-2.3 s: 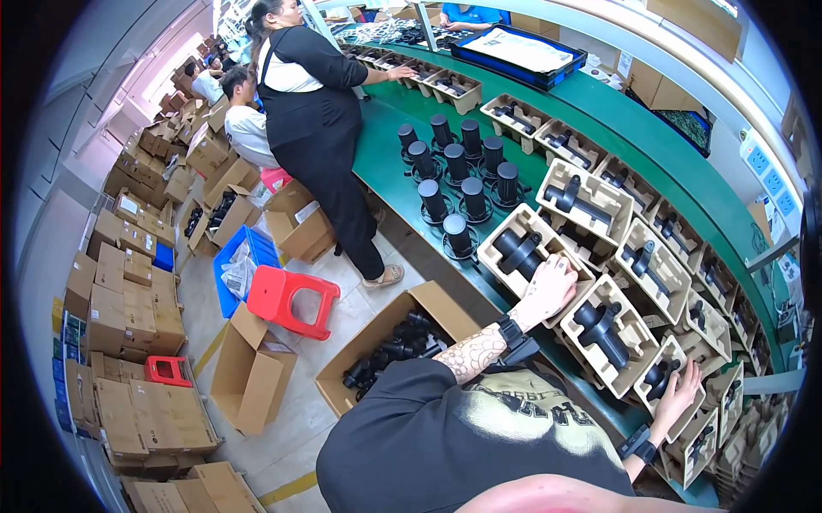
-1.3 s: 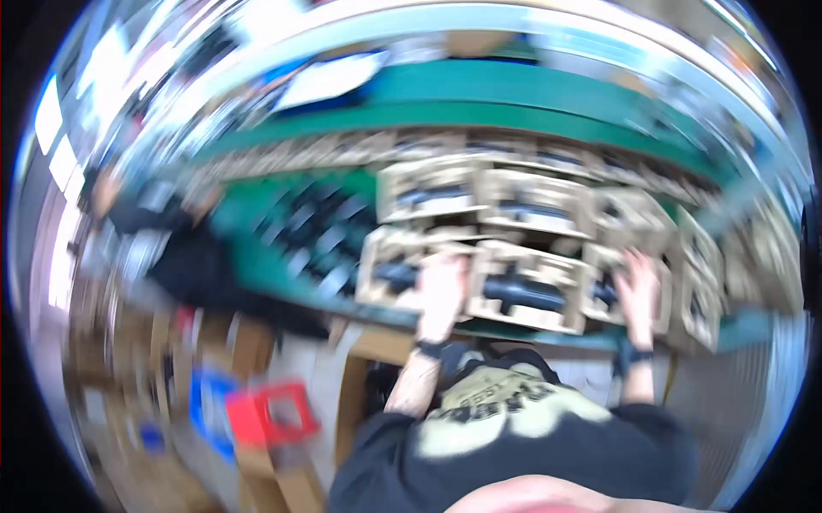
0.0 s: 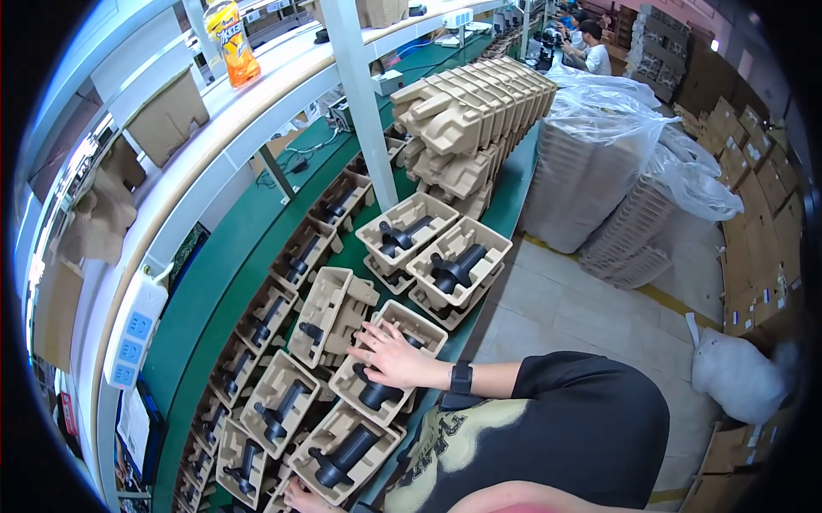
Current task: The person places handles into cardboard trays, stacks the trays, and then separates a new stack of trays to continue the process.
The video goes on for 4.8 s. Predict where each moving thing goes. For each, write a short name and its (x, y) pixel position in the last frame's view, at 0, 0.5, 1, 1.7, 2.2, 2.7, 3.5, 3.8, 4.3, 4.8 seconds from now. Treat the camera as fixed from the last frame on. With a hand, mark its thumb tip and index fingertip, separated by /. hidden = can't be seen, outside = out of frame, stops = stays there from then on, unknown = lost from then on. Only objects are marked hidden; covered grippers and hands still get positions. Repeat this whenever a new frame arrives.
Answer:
stack of nested cardboard trays: (473, 103) (473, 103) (473, 103) (473, 103) (473, 103) (473, 103) (473, 103) (473, 103) (478, 114) (469, 123)
left hand: (301, 480)/(294, 479) (301, 480)/(297, 480) (304, 480)/(298, 476) (301, 475)/(298, 474) (302, 481)/(297, 479) (301, 479)/(299, 479) (346, 406)/(333, 397) (490, 222)/(487, 214) (495, 167)/(488, 161) (513, 86)/(502, 71)
right hand: (369, 371)/(353, 347) (367, 370)/(351, 346) (375, 367)/(356, 345) (380, 360)/(358, 343) (365, 368)/(347, 346) (378, 367)/(366, 360) (535, 240)/(520, 239) (595, 172)/(585, 169) (528, 70)/(520, 76) (502, 78)/(502, 86)

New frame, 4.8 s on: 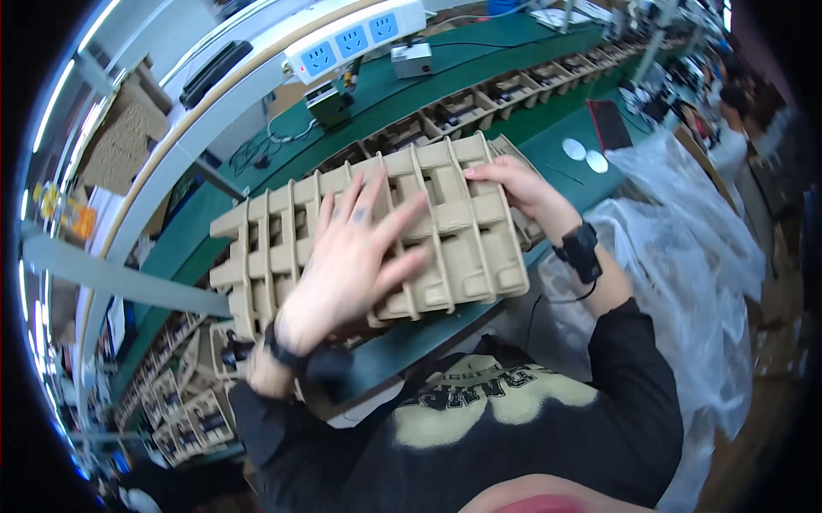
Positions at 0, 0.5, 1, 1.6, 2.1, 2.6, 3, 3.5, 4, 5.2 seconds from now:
stack of nested cardboard trays: (366, 244) (347, 248) (327, 253) stops
molded cardboard tray: (488, 218) (603, 130) (363, 360) (220, 465) (194, 460) (156, 408) (125, 421) (115, 445) (115, 445) (137, 403)
black handle with ring clamp: (171, 460) (171, 460) (171, 460) (171, 460) (171, 460) (171, 460) (178, 455) (173, 486) (119, 413) (142, 399)
left hand: (411, 252)/(416, 198) (449, 222)/(408, 150) (325, 446)/(290, 386) (300, 501)/(269, 485) (233, 474)/(224, 454) (190, 477)/(185, 477) (185, 453)/(172, 446) (179, 496)/(179, 493) (153, 452)/(145, 444) (137, 400)/(136, 396)
right hand: (470, 175)/(468, 188) (620, 148)/(598, 118) (460, 367)/(441, 384) (291, 435)/(273, 420) (252, 415)/(236, 399) (183, 375)/(183, 351) (137, 368)/(136, 361) (128, 399)/(123, 389) (129, 428)/(122, 409) (141, 385)/(132, 374)

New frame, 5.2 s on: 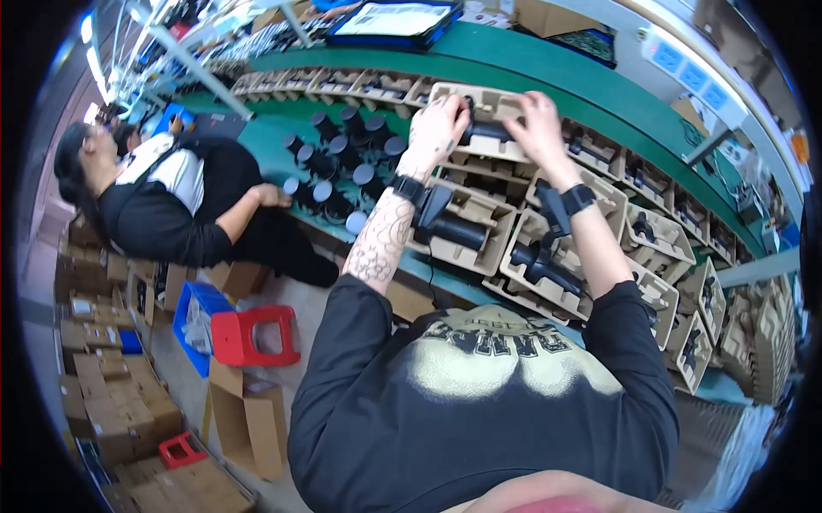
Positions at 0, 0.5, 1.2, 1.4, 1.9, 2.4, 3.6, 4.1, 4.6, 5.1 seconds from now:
stack of nested cardboard trays: (768, 340) (768, 340) (768, 340) (768, 340) (761, 330) (775, 370) (768, 351) (769, 343) stops
molded cardboard tray: hidden hidden hidden hidden hidden hidden (749, 340) (747, 319) (751, 296) (737, 318)
molded cardboard tray: hidden hidden hidden hidden hidden hidden hidden (755, 331) (757, 323) (743, 346)
left hand: (464, 114)/(461, 109) (472, 111)/(467, 102) (493, 296)/(520, 281) (568, 314)/(588, 287) (719, 377)/(720, 365) (718, 350)/(717, 340) (763, 345)/(755, 347) (756, 320)/(751, 321) (745, 311)/(746, 294) (721, 329)/(725, 313)
right hand: (507, 120)/(515, 96) (554, 148)/(566, 122) (732, 396)/(735, 389) (743, 420)/(742, 417) (776, 387)/(773, 383) unknown

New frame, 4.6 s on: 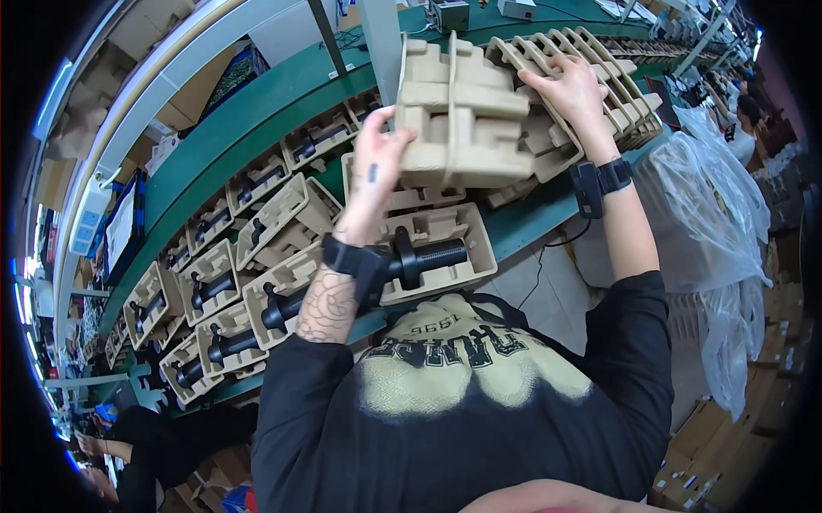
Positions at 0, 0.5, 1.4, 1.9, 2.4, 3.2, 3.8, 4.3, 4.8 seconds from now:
stack of nested cardboard trays: (575, 92) (560, 96) (534, 111) stops
molded cardboard tray: (430, 113) (375, 194) (187, 370) (177, 385) (157, 387) (199, 319) (149, 371) (176, 393) (174, 370)
molded cardboard tray: (488, 115) (441, 193) (172, 362) (149, 386) (149, 397) (151, 361) (155, 335) (206, 298) (189, 274)
left hand: (436, 138)/(424, 120) (347, 247)/(345, 220) (175, 384)/(178, 363) (163, 408)/(161, 387) (188, 431)/(178, 419) (181, 375)/(178, 366) (158, 406)/(155, 389) (185, 420)/(181, 412) (186, 402)/(186, 398)
right hand: (525, 77)/(554, 63) (529, 72)/(555, 39) (235, 334)/(218, 315) (219, 347)/(199, 340) (222, 411)/(148, 354) (224, 239)/(225, 236) (191, 361)/(178, 349) (250, 244)/(247, 231) (237, 242)/(238, 223)

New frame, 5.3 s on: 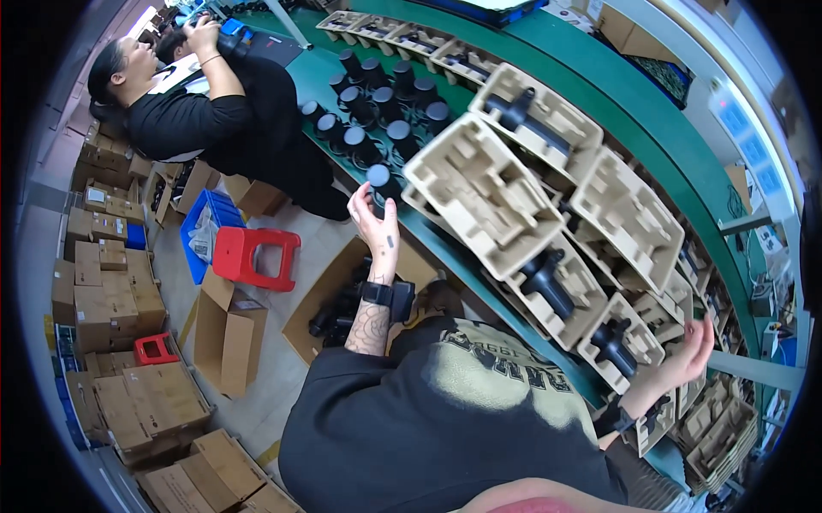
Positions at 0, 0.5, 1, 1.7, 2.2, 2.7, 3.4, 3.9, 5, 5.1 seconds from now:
black handle with ring clamp: (383, 186) (363, 168) (408, 211) (475, 185) (475, 192) stops
black handle with ring clamp: (363, 147) (363, 147) (363, 147) (334, 141) (450, 244) (620, 209) (627, 223) stops
left hand: (390, 192)/(372, 182) (320, 182)/(339, 173) (391, 216)/(400, 186) (331, 140)/(314, 130) (423, 214)/(463, 222) (439, 183)/(461, 182) (470, 240)/(481, 233) (457, 311)/(472, 284) (464, 363)/(504, 307) (465, 367)/(506, 313)
right hand: (700, 327)/(708, 313) (467, 262)/(488, 206) (384, 239)/(445, 143) (505, 214)/(524, 167) (494, 253)/(519, 180) (640, 240)/(642, 203) (652, 273)/(661, 241) (502, 321)/(491, 317) (480, 350)/(455, 347) (480, 350)/(455, 347)

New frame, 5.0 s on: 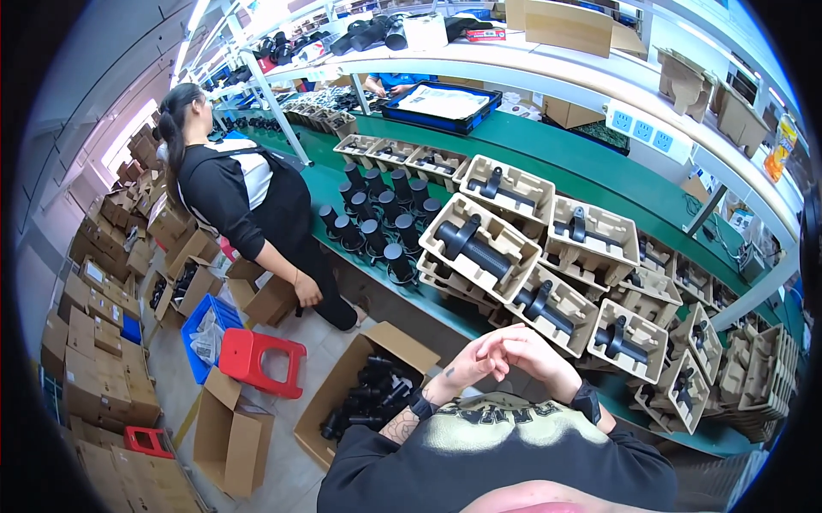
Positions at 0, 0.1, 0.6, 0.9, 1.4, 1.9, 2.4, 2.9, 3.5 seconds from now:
left hand: (492, 366)/(512, 329) (493, 369)/(514, 332) (504, 377)/(522, 332) (507, 368)/(517, 329) (498, 352)/(505, 328) (495, 346)/(497, 310) (448, 329)/(468, 327) (415, 346)/(435, 345) (401, 309)/(420, 292)
right hand: (501, 343)/(480, 353) (501, 346)/(480, 354) (494, 358)/(475, 364) (486, 360)/(472, 366) (478, 345)/(463, 354) (469, 338)/(455, 343) (448, 314)/(432, 323) (409, 330)/(398, 344) (627, 279)/(618, 264)

